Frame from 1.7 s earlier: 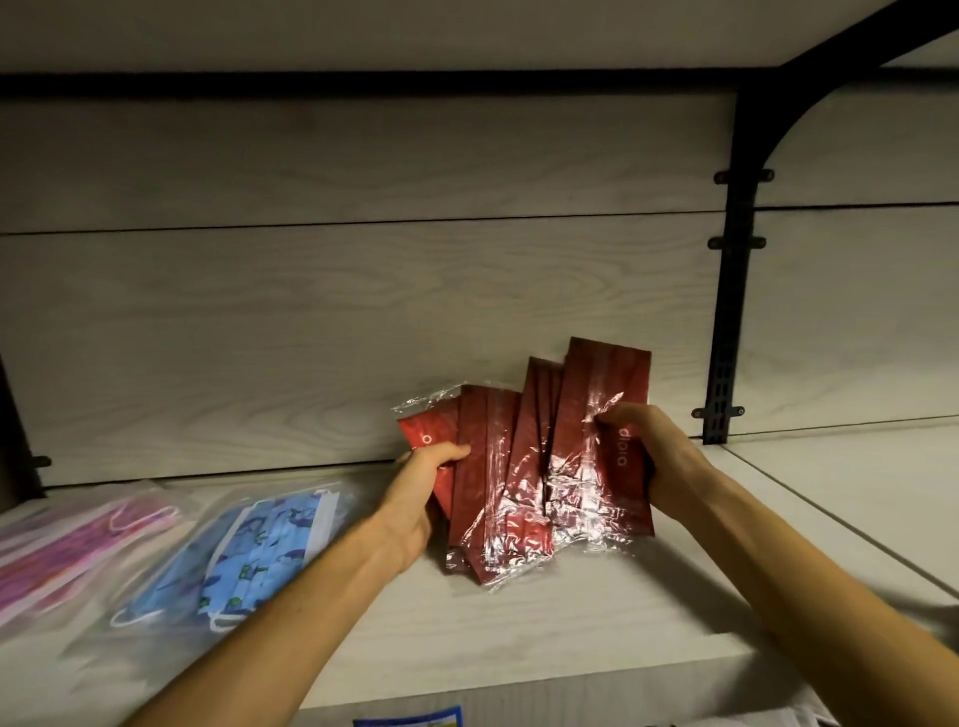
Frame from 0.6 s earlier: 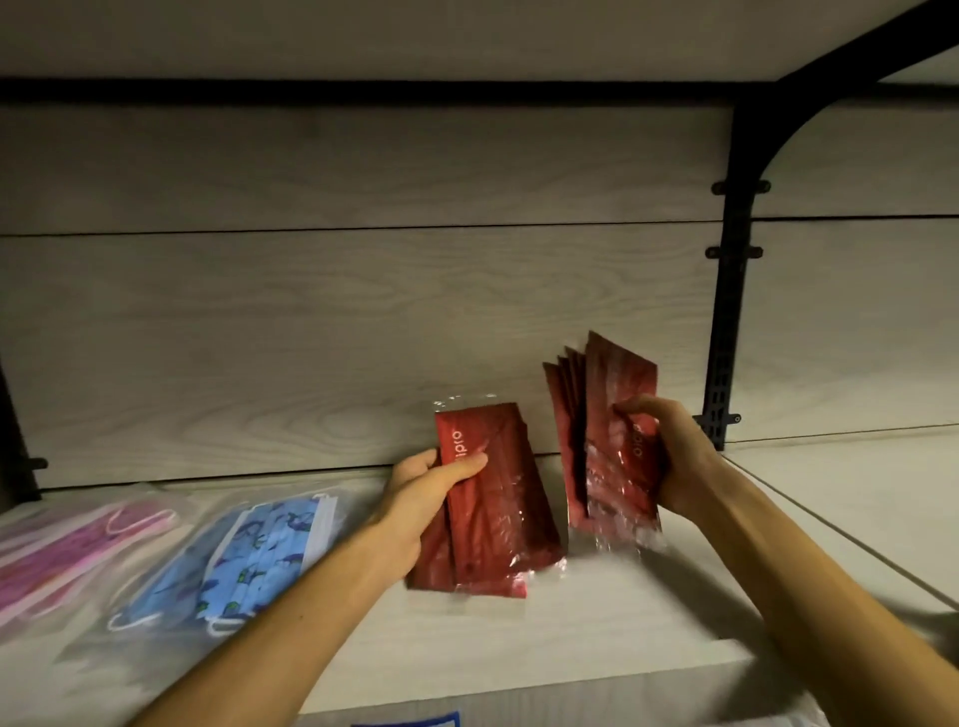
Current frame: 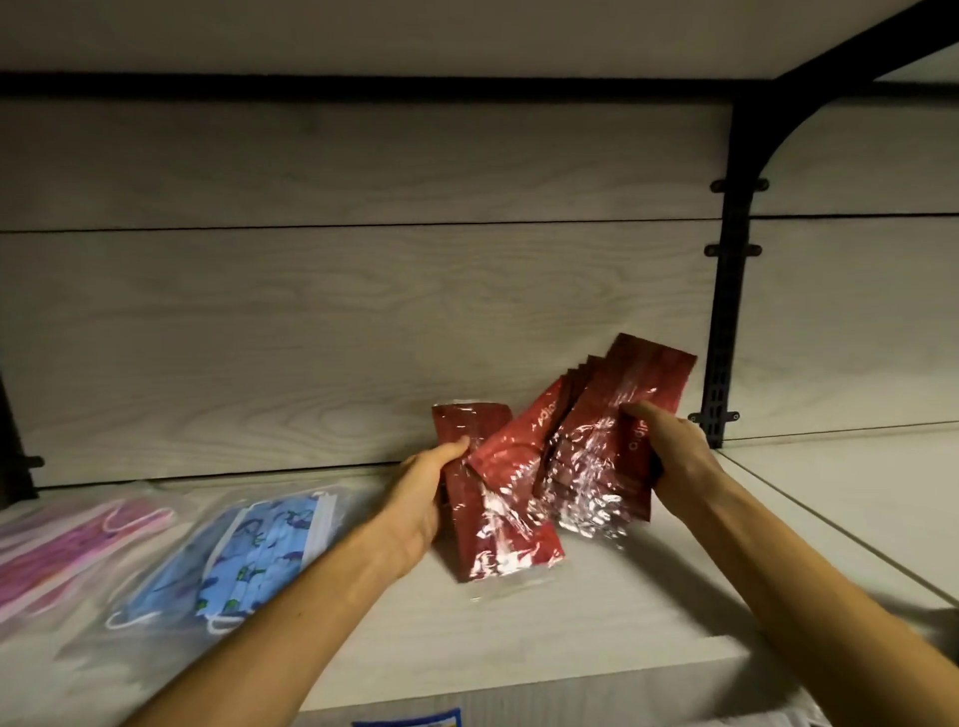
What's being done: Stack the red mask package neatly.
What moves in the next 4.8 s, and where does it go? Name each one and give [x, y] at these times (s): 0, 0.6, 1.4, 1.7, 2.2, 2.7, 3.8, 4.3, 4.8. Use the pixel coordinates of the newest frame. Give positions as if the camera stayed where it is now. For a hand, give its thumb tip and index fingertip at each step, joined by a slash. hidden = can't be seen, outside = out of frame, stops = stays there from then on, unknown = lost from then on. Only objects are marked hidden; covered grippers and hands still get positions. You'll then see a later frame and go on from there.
stack of red mask packets: [551, 457] [550, 470] [569, 436] [582, 436] outside outside outside outside outside
left hand: [480, 446]/[483, 456] [486, 429]/[478, 443] [556, 418]/[509, 396] [576, 453]/[562, 435] outside outside outside outside outside
right hand: [618, 407]/[613, 416] [594, 423]/[583, 436] [585, 453]/[592, 386] [605, 511]/[589, 443] outside outside outside outside outside

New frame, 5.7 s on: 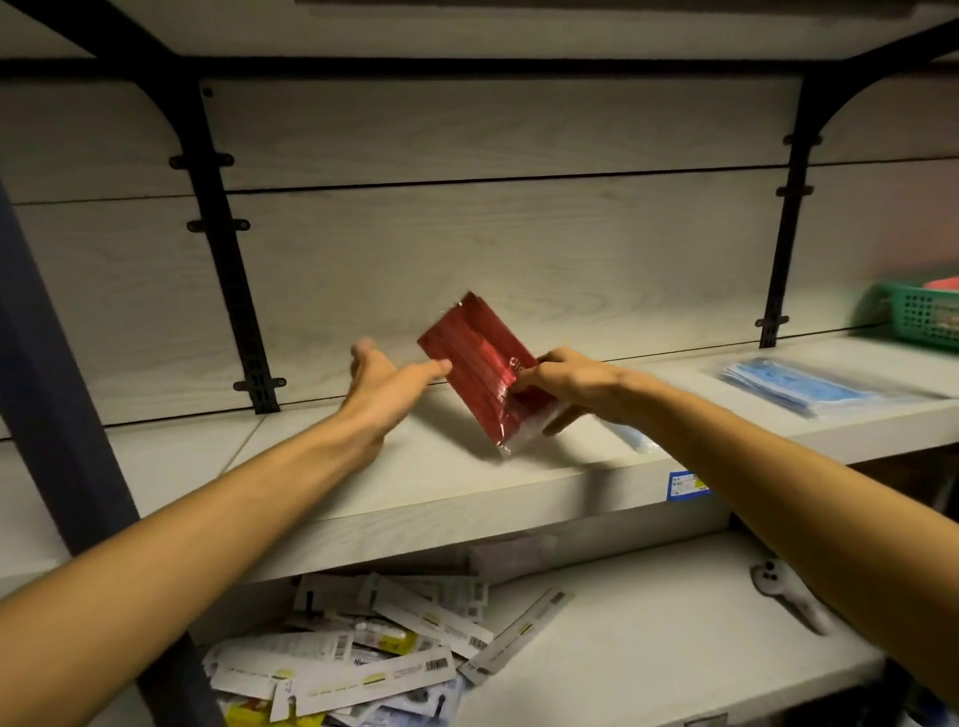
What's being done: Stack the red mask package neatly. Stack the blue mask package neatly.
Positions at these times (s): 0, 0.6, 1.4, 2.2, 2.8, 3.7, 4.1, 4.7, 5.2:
stack of red mask packets: [487, 370] [516, 416] [516, 421] [520, 429] [529, 437] [523, 445] [542, 407] [542, 407] hidden
left hand: [448, 361]/[377, 343] [514, 414]/[497, 424] [507, 431]/[513, 427] [488, 401]/[476, 393] [498, 404]/[487, 399] [501, 414]/[475, 392] [417, 441]/[422, 396] outside outside
right hand: [513, 387]/[511, 395] [559, 416]/[565, 443] [562, 422]/[577, 446] [540, 382]/[537, 381] [528, 396]/[522, 405] [519, 403]/[511, 388] [437, 401]/[428, 355] outside outside

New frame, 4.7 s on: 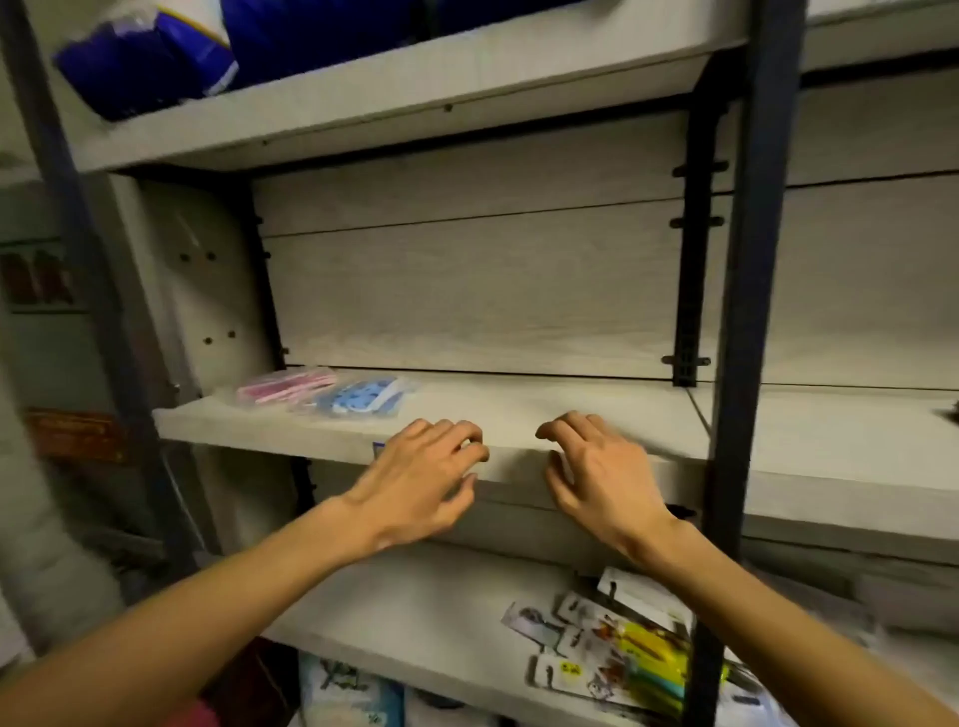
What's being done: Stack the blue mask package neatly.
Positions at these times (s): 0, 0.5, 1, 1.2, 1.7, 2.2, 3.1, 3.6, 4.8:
stack of blue patterned mask packets: [360, 397] [360, 397] [393, 399] [409, 397] [455, 356] [453, 377] [461, 376] stops
left hand: [472, 485]/[479, 463] [335, 399]/[326, 386] [342, 394]/[348, 393] [348, 386]/[355, 387] [401, 325]/[417, 344] [416, 358]/[423, 360] [419, 364]/[419, 357] [419, 355]/[404, 346] [419, 360]/[423, 355]
right hand: [548, 463]/[539, 435] [396, 392]/[409, 400] [388, 365]/[392, 387] [390, 382]/[402, 385] [441, 360]/[452, 353] [443, 358]/[452, 358] [514, 325]/[511, 332] [459, 353]/[471, 360] [498, 337]/[493, 332]

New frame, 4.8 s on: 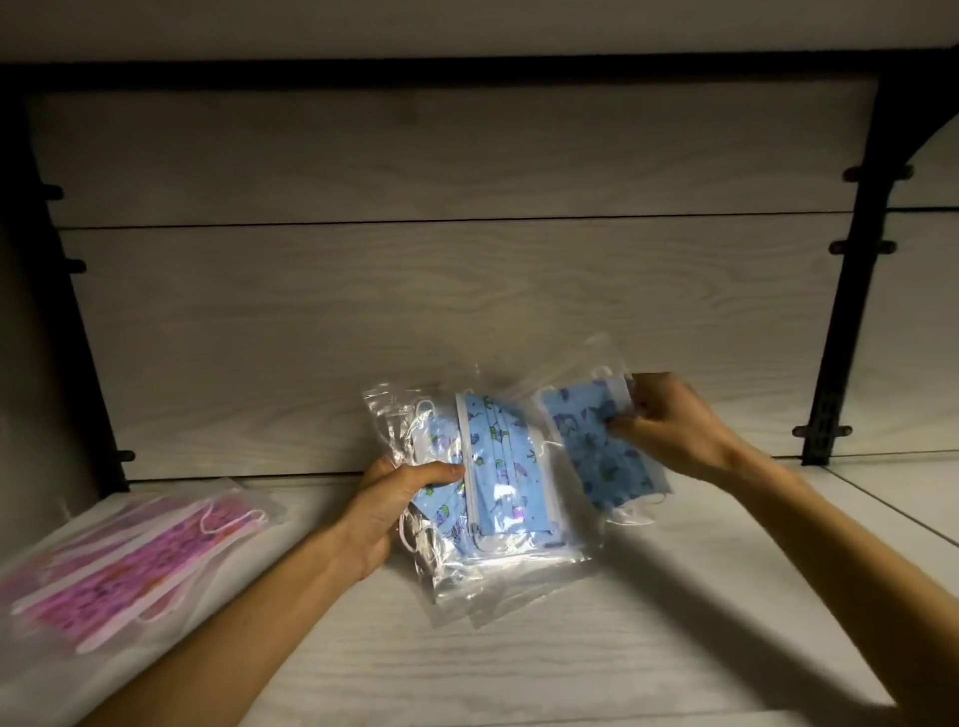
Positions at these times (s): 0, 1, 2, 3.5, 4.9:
stack of blue patterned mask packets: [502, 477] [484, 459] [500, 475] [487, 513] [500, 481]
left hand: [469, 477]/[454, 457] [457, 472]/[447, 450] [460, 461]/[451, 447] [439, 430]/[479, 455] [421, 432]/[452, 458]
right hand: [611, 424]/[598, 417] [546, 439]/[611, 404] [600, 435]/[590, 435] [512, 504]/[490, 453] [585, 420]/[583, 436]

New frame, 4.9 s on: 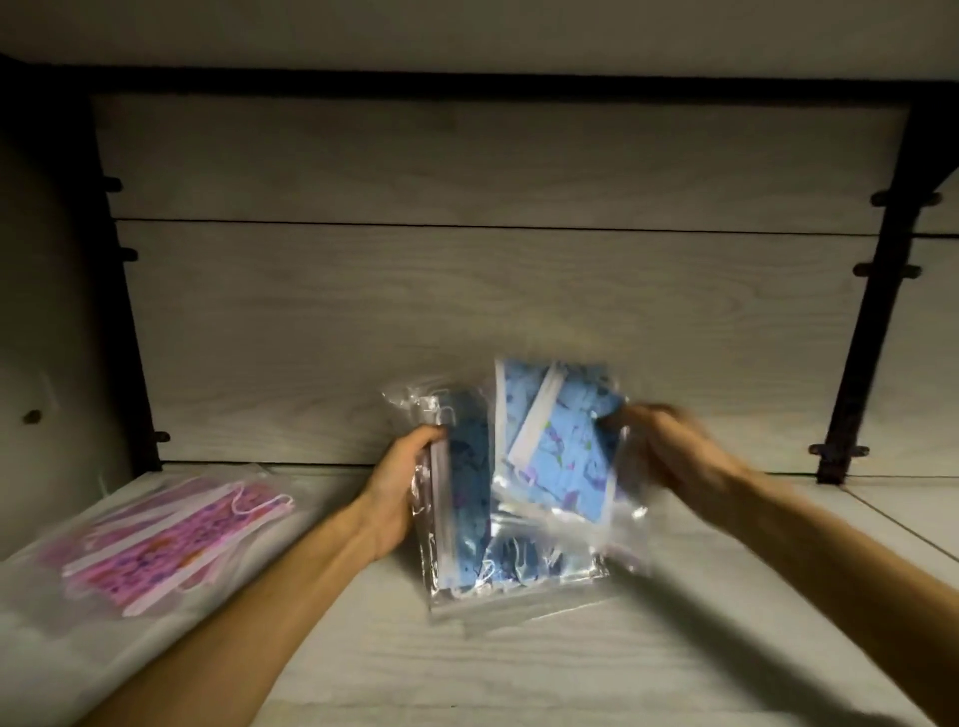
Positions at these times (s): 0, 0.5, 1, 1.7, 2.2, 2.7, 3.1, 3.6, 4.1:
stack of blue patterned mask packets: [521, 480] [523, 508] [530, 493] [542, 487] [550, 483] [557, 482] [559, 478] [567, 487] [558, 510]
left hand: [446, 429]/[475, 455] [487, 443]/[471, 441] [487, 444]/[472, 444] [487, 463]/[485, 461] [488, 462]/[494, 461] [496, 511]/[491, 471] [479, 498]/[473, 474] [464, 488]/[461, 472] [492, 476]/[488, 477]
right hand: [606, 426]/[604, 441] [576, 479]/[567, 483] [608, 452]/[611, 469] [622, 450]/[618, 453] [646, 442]/[632, 439] [657, 441]/[652, 436] [671, 430]/[668, 429] [743, 441]/[738, 449] [603, 444]/[597, 435]

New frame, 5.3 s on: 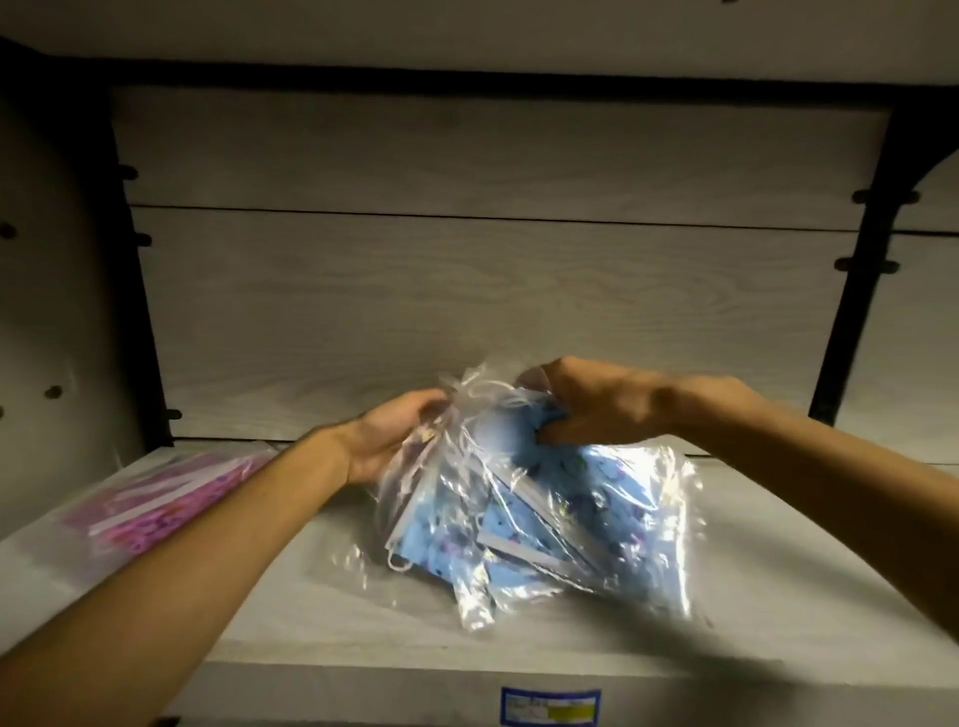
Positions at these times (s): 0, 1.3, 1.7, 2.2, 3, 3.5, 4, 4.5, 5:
stack of blue patterned mask packets: [532, 502] [526, 495] [543, 496] [546, 486] [573, 445] [569, 401] [579, 441] [584, 477] [596, 482]
left hand: [454, 402]/[481, 435] [435, 356]/[483, 427] [467, 465]/[479, 425] [481, 443]/[483, 396] [533, 449]/[507, 424] [524, 424]/[514, 393] [534, 452]/[496, 406] [535, 467]/[514, 437] [539, 495]/[528, 453]
right hand: [546, 431]/[521, 412] [507, 438]/[504, 411] [513, 446]/[521, 393] [600, 481]/[598, 419] [635, 440]/[657, 395] [656, 414]/[682, 372] [656, 462]/[690, 400] [654, 479]/[668, 444] [663, 524]/[664, 482]

